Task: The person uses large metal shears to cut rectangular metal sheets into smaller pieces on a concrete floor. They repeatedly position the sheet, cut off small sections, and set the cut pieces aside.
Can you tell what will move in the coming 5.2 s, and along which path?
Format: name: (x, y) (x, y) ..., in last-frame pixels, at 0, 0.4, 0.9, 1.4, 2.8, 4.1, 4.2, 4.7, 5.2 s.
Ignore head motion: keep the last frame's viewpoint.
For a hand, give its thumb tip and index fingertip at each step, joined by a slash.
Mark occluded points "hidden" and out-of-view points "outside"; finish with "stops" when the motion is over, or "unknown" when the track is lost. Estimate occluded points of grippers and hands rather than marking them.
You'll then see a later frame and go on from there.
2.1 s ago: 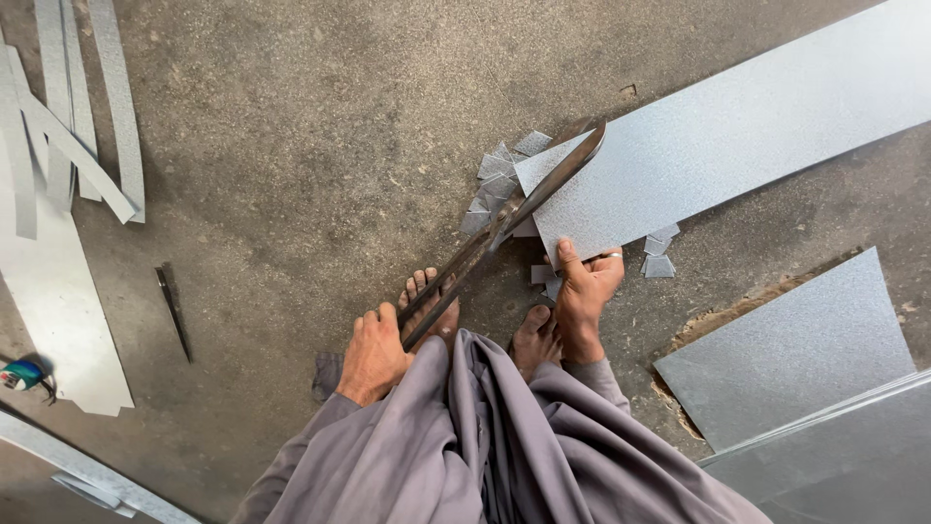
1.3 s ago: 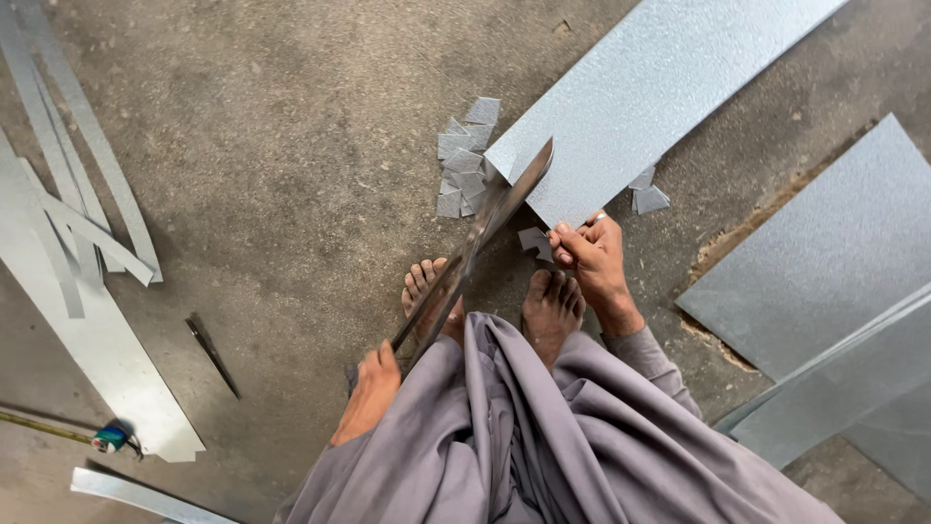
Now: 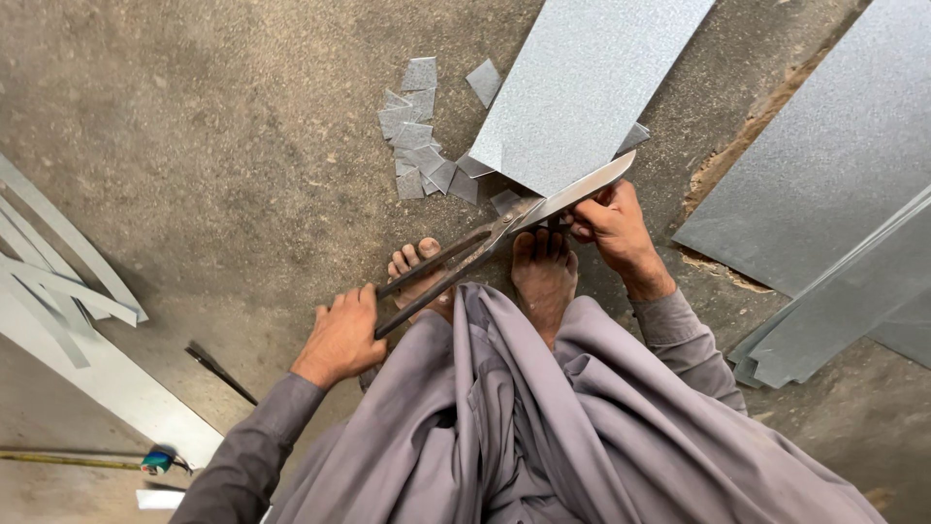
large metal shears: (502, 231) (504, 229) (515, 226) (516, 228) (446, 235) (482, 208) (484, 208) stops
long rectangular metal sheet: (596, 73) (597, 70) (596, 68) (600, 67) (645, 100) (634, 127) stops
left hand: (373, 341)/(364, 297) (382, 338)/(364, 309) (396, 339)/(375, 293) (397, 331)/(376, 304) (272, 284)/(282, 233) (295, 182)/(304, 144) (288, 182)/(301, 145) (306, 189)/(299, 150) (305, 184)/(305, 147)
right hand: (575, 202)/(565, 205) (573, 198)/(566, 204) (570, 202)/(563, 210) (572, 202)/(567, 210) (647, 216)/(660, 220) (644, 231)/(659, 238) (643, 231)/(662, 239) (641, 229)/(667, 240) (637, 232)/(649, 237)

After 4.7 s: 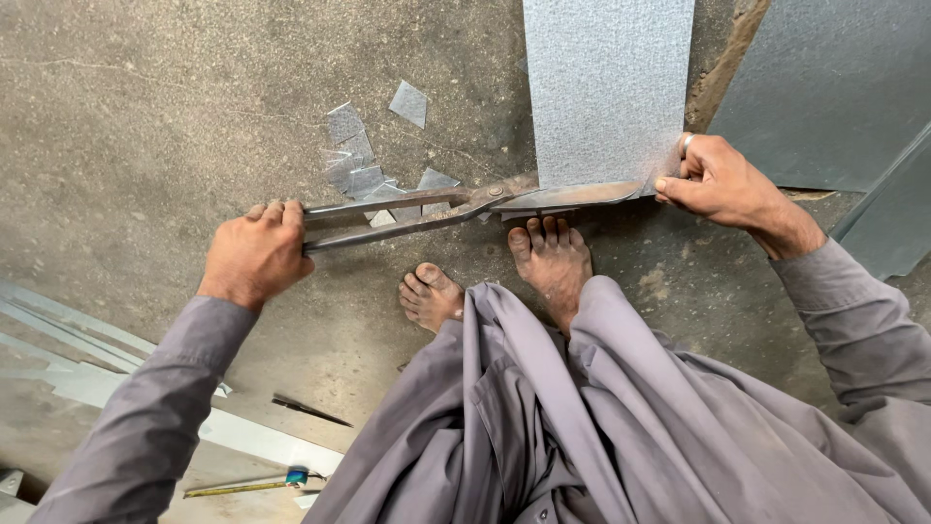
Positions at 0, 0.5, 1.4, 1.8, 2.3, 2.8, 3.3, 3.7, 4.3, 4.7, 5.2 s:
large metal shears: (473, 204) (476, 205) (476, 204) (474, 199) (470, 194) (471, 193) (405, 249) (456, 245) stops
long rectangular metal sheet: (607, 73) (601, 68) (595, 68) (598, 54) (594, 45) (595, 40) (605, 44) (567, 38) outside outside outside
small metal corner offcut: hidden hidden hidden hidden hidden hidden (552, 187) (494, 194) (466, 192) (445, 190) (381, 175)
left hand: (300, 250)/(281, 215) (293, 251)/(281, 214) (300, 256)/(283, 214) (311, 256)/(285, 211) (304, 242)/(283, 206) (300, 239)/(284, 209) (274, 341)/(262, 320) (407, 358)/(380, 355) (421, 233)/(396, 207) (449, 192)/(466, 203) (378, 187)/(399, 182)
right hand: (643, 179)/(678, 181) (640, 182)/(656, 182) (635, 184)/(641, 180) (642, 182)/(643, 178) (636, 181)/(642, 173) (634, 181)/(646, 172) (649, 172)/(670, 173) (602, 207)/(624, 225) (548, 211)/(575, 231) (553, 205)/(588, 219) (537, 207)/(547, 220)

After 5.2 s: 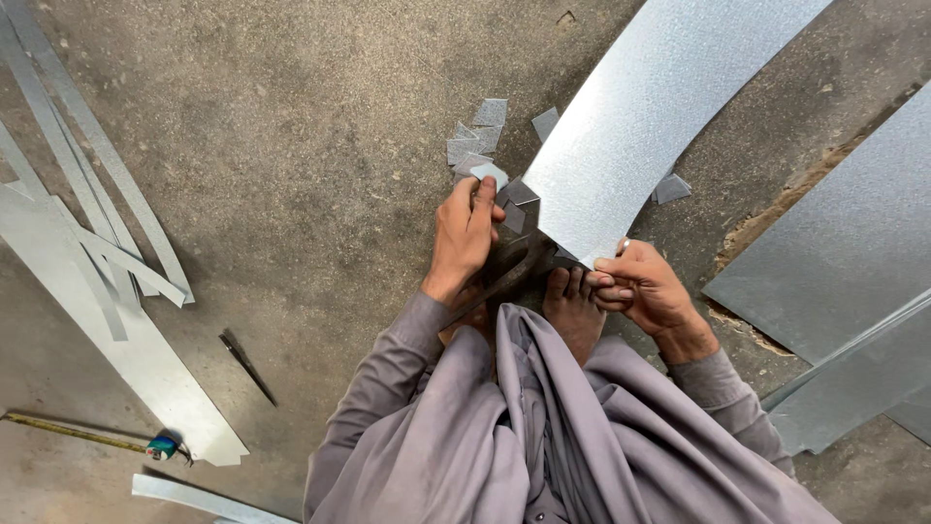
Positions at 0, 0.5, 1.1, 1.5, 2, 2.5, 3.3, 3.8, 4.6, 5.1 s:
large metal shears: (509, 262) (509, 262) (509, 262) (509, 262) (509, 262) (509, 262) (509, 262) (509, 262) (481, 253) (517, 235)
long rectangular metal sheet: (669, 95) (672, 62) (730, 117) (729, 323) (740, 308) (740, 309) (734, 303) (724, 301) (737, 259) (713, 270)
left hand: (488, 181)/(493, 190) (539, 212)/(538, 216) (486, 281)/(487, 292) (528, 268)/(509, 271) (554, 221)/(524, 224) (551, 219)/(537, 214) (526, 218)/(524, 210) (519, 240)/(514, 219) (406, 364)/(398, 346) (449, 345)/(444, 317)
right hand: (602, 260)/(605, 274) (547, 238)/(550, 252) (669, 203)/(661, 222) (657, 316)/(650, 315) (620, 308)/(680, 235) (619, 302)/(680, 222) (617, 259)/(693, 193) (595, 209)/(639, 199) (680, 137)/(720, 147) (631, 165)/(664, 152)

